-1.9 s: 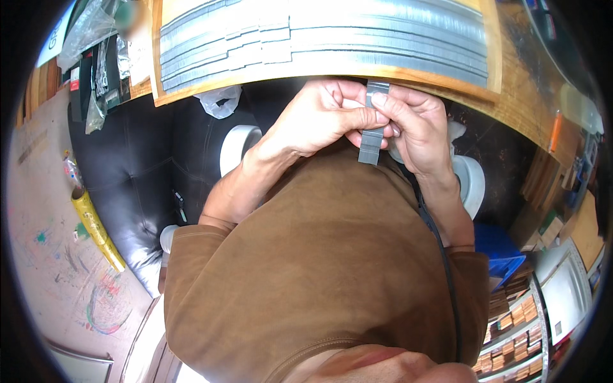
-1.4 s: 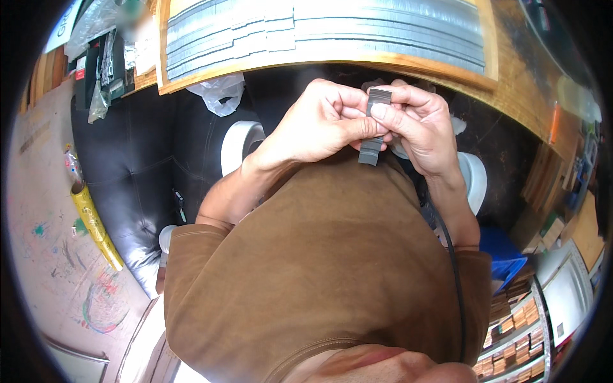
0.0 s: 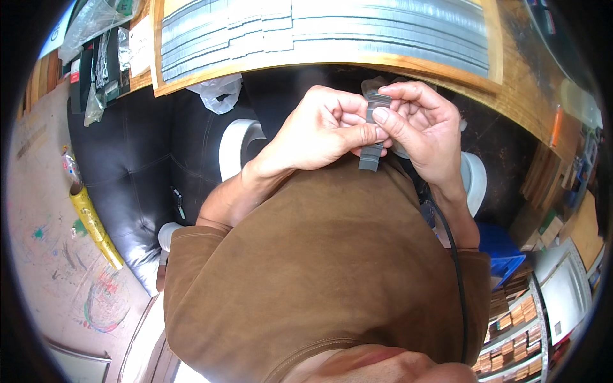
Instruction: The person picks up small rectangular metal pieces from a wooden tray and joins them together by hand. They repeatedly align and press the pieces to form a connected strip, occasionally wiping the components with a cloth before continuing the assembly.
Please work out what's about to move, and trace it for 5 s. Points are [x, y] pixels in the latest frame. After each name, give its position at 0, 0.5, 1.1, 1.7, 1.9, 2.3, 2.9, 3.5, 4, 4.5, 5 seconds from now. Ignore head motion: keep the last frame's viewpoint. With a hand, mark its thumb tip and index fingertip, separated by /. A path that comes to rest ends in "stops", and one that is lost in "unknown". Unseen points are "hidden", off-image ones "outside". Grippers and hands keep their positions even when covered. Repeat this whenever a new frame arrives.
first bundle of flat metal needles: [374, 132] [375, 133] [374, 132] [377, 132] [378, 132] [378, 137] [418, 145] [393, 138] [380, 141] [379, 114] [381, 116]
left hand: [385, 133]/[390, 129] [385, 133]/[389, 129] [385, 134]/[390, 129] [387, 132]/[392, 130] [387, 132]/[392, 129] [388, 137]/[394, 134] [380, 120]/[383, 118] [397, 133]/[402, 129] [392, 139]/[395, 137] [393, 108]/[397, 111] [393, 106]/[398, 109]
right hand: [379, 112]/[378, 90] [379, 112]/[378, 92] [379, 110]/[378, 92] [384, 110]/[383, 91] [387, 110]/[385, 93] [389, 109]/[382, 106] [439, 111]/[431, 108] [408, 114]/[401, 111] [384, 117]/[379, 108] [389, 92]/[378, 91] [389, 88]/[376, 85]

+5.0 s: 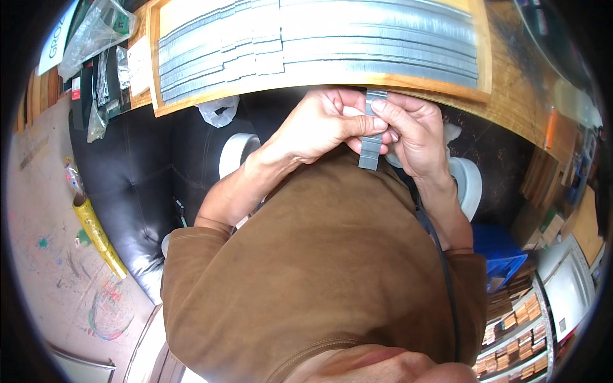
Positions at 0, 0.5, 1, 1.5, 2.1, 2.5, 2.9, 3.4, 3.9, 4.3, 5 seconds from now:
first bundle of flat metal needles: [373, 129] [366, 137] [369, 146] [369, 147] [367, 147] [368, 147] [368, 146] [371, 148] [371, 148] [377, 146] [369, 142]
left hand: [383, 120]/[389, 122] [380, 137]/[381, 139] [381, 144]/[386, 140] [380, 147]/[386, 140] [381, 147]/[386, 143] [380, 146]/[387, 141] [380, 146]/[386, 144] [381, 147]/[385, 146] [380, 148]/[385, 144] [384, 146]/[388, 143] [384, 139]/[388, 134]
right hand: [380, 102]/[367, 99] [374, 109]/[364, 108] [370, 124]/[361, 118] [369, 126]/[362, 117] [373, 123]/[369, 107] [373, 122]/[370, 106] [375, 120]/[372, 106] [378, 124]/[372, 118] [378, 122]/[372, 118] [387, 125]/[380, 121] [473, 122]/[465, 115]

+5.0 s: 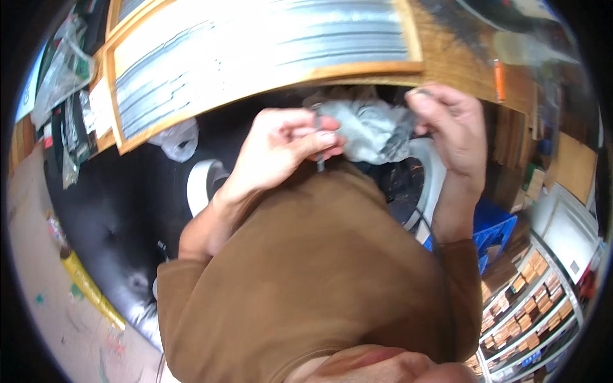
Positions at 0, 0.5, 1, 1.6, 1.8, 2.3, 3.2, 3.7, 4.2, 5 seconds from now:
first bundle of flat metal needles: [319, 140] [326, 146] [320, 126] [321, 125] [317, 128] [317, 126] [319, 137] [318, 143] stops
left hand: [333, 134]/[337, 129] [335, 147]/[339, 136] [330, 120]/[336, 120] [328, 115]/[337, 113] [329, 121]/[333, 119] [325, 116]/[333, 113] [329, 129]/[333, 125] [328, 132]/[333, 128] [327, 135]/[331, 130] [328, 137]/[333, 134]
right hand: [416, 95]/[407, 92] [326, 125]/[319, 120] [322, 103]/[313, 104] [322, 97]/[315, 104] [320, 94]/[310, 102] [318, 102]/[307, 102] [313, 111]/[305, 106] [314, 118]/[307, 107] [317, 116]/[312, 101] [319, 120]/[314, 106]

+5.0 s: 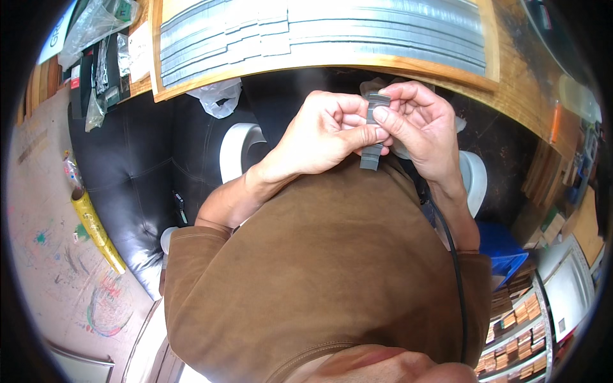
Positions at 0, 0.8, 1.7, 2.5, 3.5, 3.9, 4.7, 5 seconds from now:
first bundle of flat metal needles: [374, 131] [386, 133] hidden hidden hidden hidden hidden hidden
second bundle of flat metal needles: hidden hidden hidden hidden hidden hidden [291, 10] [271, 20]
left hand: [387, 129]/[392, 127] [390, 142]/[407, 101] outside outside [206, 36]/[190, 14] [261, 77]/[245, 62] [293, 74]/[283, 55] [275, 25]/outside
right hand: [381, 109]/[378, 92] [390, 136]/[388, 118] unknown

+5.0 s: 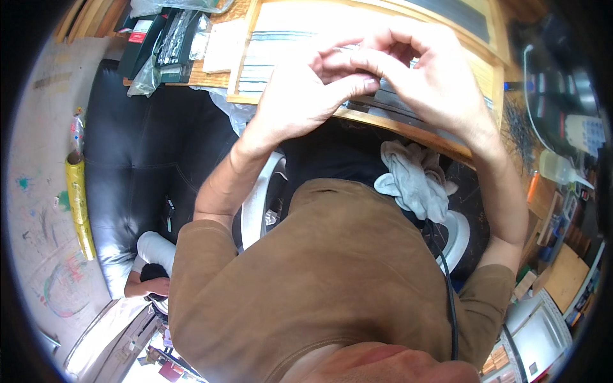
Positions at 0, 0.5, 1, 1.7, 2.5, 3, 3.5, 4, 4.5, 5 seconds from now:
second bundle of flat metal needles: [369, 81] [381, 142] [409, 168] [402, 181] [405, 185] [407, 188] [408, 189] [402, 188] stops
left hand: [370, 86]/[361, 42] [400, 146]/[397, 143] [418, 166]/[417, 166] [414, 181]/[417, 166] [412, 184]/[417, 167] [415, 186]/[420, 169] [416, 188]/[422, 172] [415, 186]/[418, 175] [411, 185]/[413, 179] [409, 184]/[414, 178]
right hand: [362, 55]/[367, 53] [384, 212]/[394, 200] [389, 203]/[393, 193] [499, 200]/[477, 190] [499, 196]/[473, 184] [501, 194]/[473, 181] [501, 191]/[474, 179] [476, 210]/[456, 173] [497, 207]/[471, 160] [389, 231]/[424, 153]

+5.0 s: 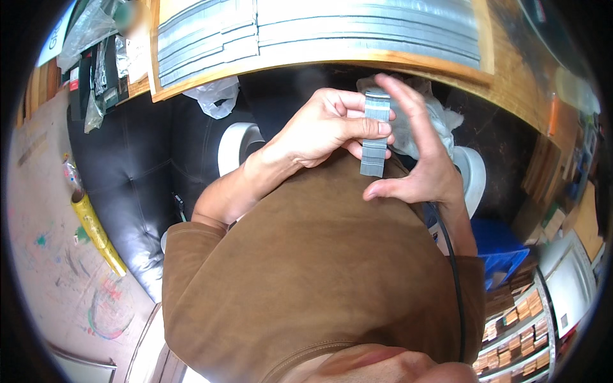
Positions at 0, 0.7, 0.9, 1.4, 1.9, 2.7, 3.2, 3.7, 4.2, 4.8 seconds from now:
second bundle of flat metal needles: [375, 133] [378, 122] [374, 114] [394, 114] [405, 105] [383, 115] [425, 145] [394, 121] [404, 137] [396, 130]
white wiping cloth: [412, 121] [412, 121] [412, 121] [443, 129] [455, 129] [430, 133] [446, 121] [452, 124] [429, 126] [434, 130]
left hand: [384, 125]/[392, 116] [388, 138]/[393, 124] [386, 130]/[386, 115] [403, 129]/[404, 119] [414, 120]/[418, 104] [390, 129]/[393, 118] [421, 161]/[431, 150] [405, 135]/[408, 124] [410, 153]/[413, 142] [403, 148]/[410, 136]
right hand: [367, 189]/[391, 82] [392, 151]/[412, 87] [447, 119]/[459, 105] [442, 129]/[449, 123] [453, 153]/[451, 135] [455, 122]/[461, 116] [471, 101]/[465, 106] [449, 114]/[434, 112] [403, 124]/[406, 113] [419, 121]/[414, 110]

